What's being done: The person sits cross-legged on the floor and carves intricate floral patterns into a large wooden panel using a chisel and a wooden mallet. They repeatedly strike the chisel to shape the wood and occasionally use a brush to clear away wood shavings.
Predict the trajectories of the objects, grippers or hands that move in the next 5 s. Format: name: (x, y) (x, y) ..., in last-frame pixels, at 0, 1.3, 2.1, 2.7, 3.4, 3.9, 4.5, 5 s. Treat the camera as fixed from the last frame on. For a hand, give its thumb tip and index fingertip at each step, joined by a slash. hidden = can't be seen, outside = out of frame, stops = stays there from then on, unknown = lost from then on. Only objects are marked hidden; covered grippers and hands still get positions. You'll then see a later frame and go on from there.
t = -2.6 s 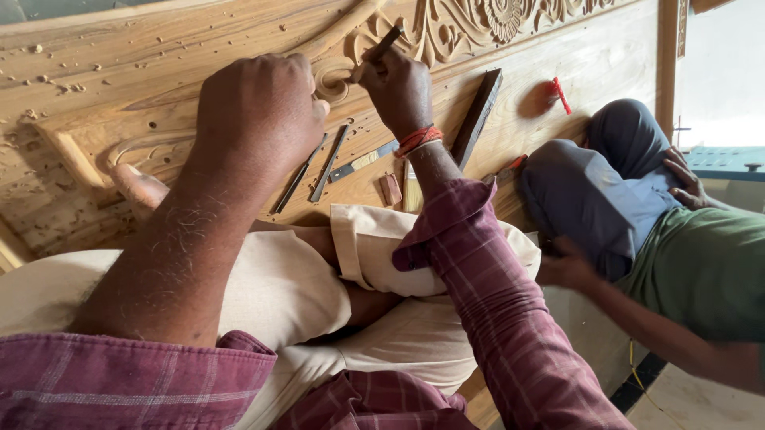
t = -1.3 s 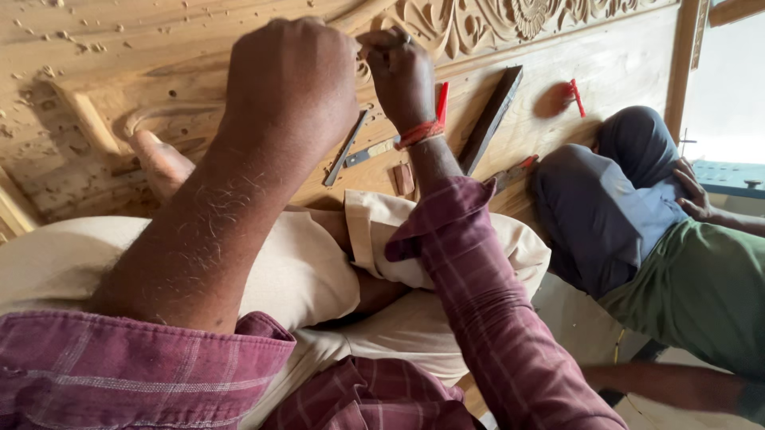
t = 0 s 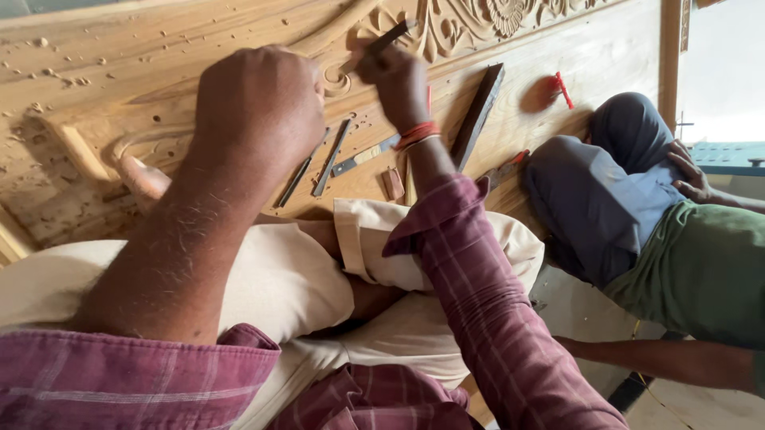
flat steel carving chisel: (382, 42) (385, 72) (396, 91) (403, 102) (396, 95) (400, 94) (410, 90) (395, 80)
left hand: (294, 88)/(296, 94) (293, 108)/(284, 105) (284, 113)/(283, 111) (295, 126)/(288, 114) (293, 127)/(288, 121) (290, 127)/(278, 128) (286, 132)/(279, 129) (287, 129)/(287, 130)
right hand: (358, 54)/(356, 40) (364, 66)/(365, 66) (378, 76)/(380, 79) (386, 92)/(385, 99) (379, 94)/(378, 92) (382, 89)/(382, 86) (385, 85)/(385, 84) (377, 77)/(377, 76)

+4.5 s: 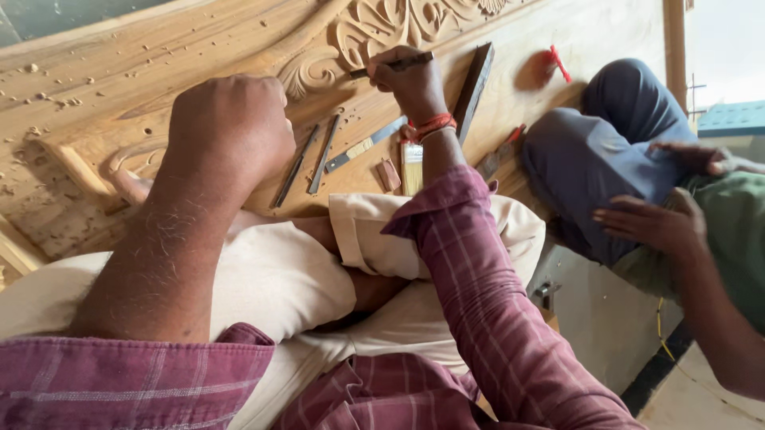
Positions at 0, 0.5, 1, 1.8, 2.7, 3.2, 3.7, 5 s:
flat steel carving chisel: (393, 64) (377, 56) (395, 69) (309, 74) (312, 35) (296, 23) (341, 7) hidden
left hand: (265, 118)/(259, 116) (266, 115)/(267, 116) (213, 23)/(202, 24) outside outside unknown
right hand: (368, 61)/(368, 61) (359, 55)/(358, 54) (377, 70)/(378, 68) (291, 88)/(296, 82) (285, 48)/(287, 43) (285, 29)/(285, 22) (327, 11)/(329, 7) (318, 17)/(320, 22)

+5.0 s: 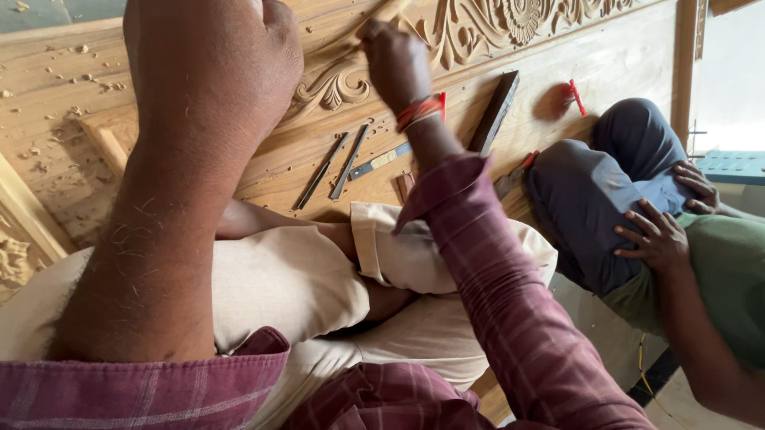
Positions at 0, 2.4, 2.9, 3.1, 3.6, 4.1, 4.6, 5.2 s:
flat steel carving chisel: hidden hidden hidden hidden (382, 95) (420, 133) (400, 140) (398, 128)
right hand: (362, 34)/(362, 38) (230, 103)/(243, 109) (204, 101)/(216, 97) (232, 87)/(245, 88) (372, 143)/(374, 116) (433, 157)/(433, 142) (415, 170)/(411, 168) (410, 157)/(408, 153)

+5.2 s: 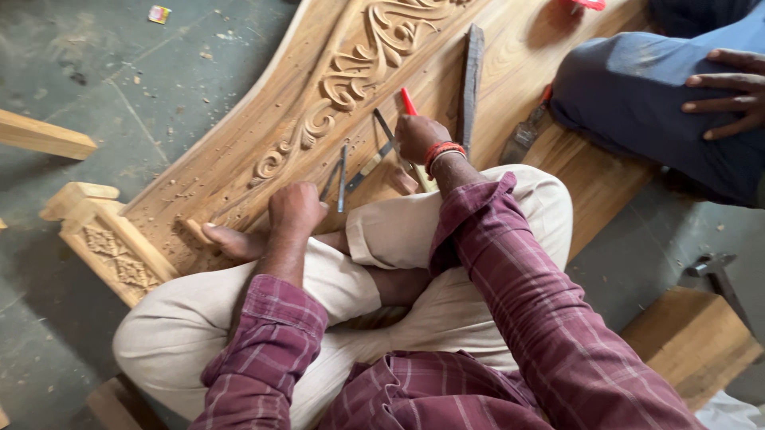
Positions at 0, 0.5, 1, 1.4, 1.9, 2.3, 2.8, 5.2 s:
flat steel carving chisel: (385, 127) (426, 98) (428, 105) (430, 94) stops
left hand: (322, 204)/(312, 199) (370, 187)/(368, 177) (356, 170)/(357, 168) (307, 152)/(292, 161) (310, 159)/(301, 159) stops
right hand: (405, 143)/(405, 141) (443, 109)/(442, 108) (434, 122)/(444, 118) (425, 109)/(429, 106) (426, 108)/(425, 108) (422, 109)/(424, 109) (427, 120)/(430, 123) (414, 127)/(424, 124)

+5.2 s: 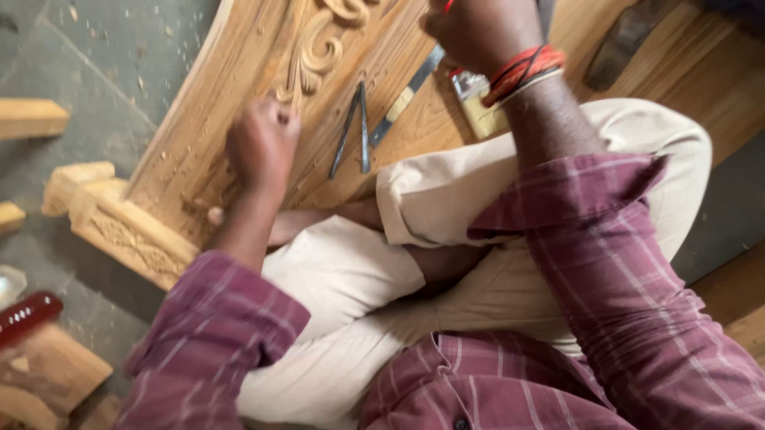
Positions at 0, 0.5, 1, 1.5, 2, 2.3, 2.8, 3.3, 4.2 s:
left hand: (292, 107)/(286, 109) (296, 113)/(287, 117) (298, 95)/(291, 102) (302, 100)/(291, 105) (300, 84)/(290, 83) (298, 84)/(293, 87) (299, 83)/(296, 88) (269, 92)/(267, 101) outside
right hand: (430, 21)/(445, 12) (426, 22)/(444, 13) (422, 35)/(435, 30) (406, 37)/(425, 19) (417, 32)/(434, 15) (415, 31)/(432, 13) (418, 25)/(434, 9) (381, 39)/(391, 27) (254, 136)/(244, 133)

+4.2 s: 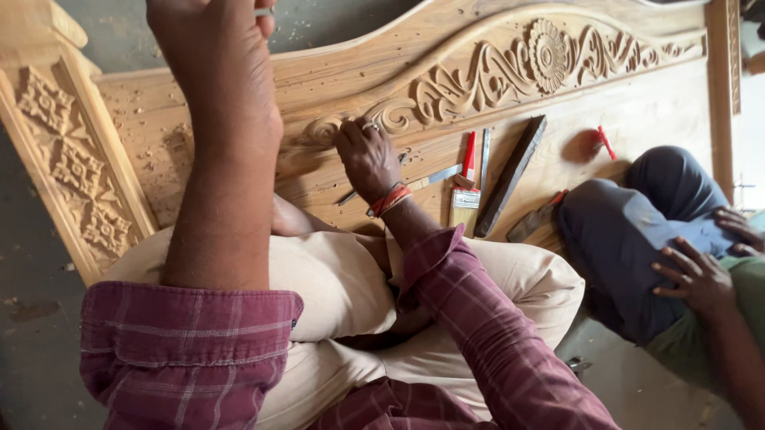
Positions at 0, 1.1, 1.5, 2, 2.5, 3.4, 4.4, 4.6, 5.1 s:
left hand: outside outside outside outside outside outside outside stops
right hand: (346, 143)/(342, 135) (350, 146)/(339, 140) (352, 140)/(341, 135) (343, 138)/(334, 129) (343, 136)/(338, 137) (398, 107)/(390, 107) (390, 108)/(382, 108) (393, 108)/(381, 107) (398, 104)/(379, 106)

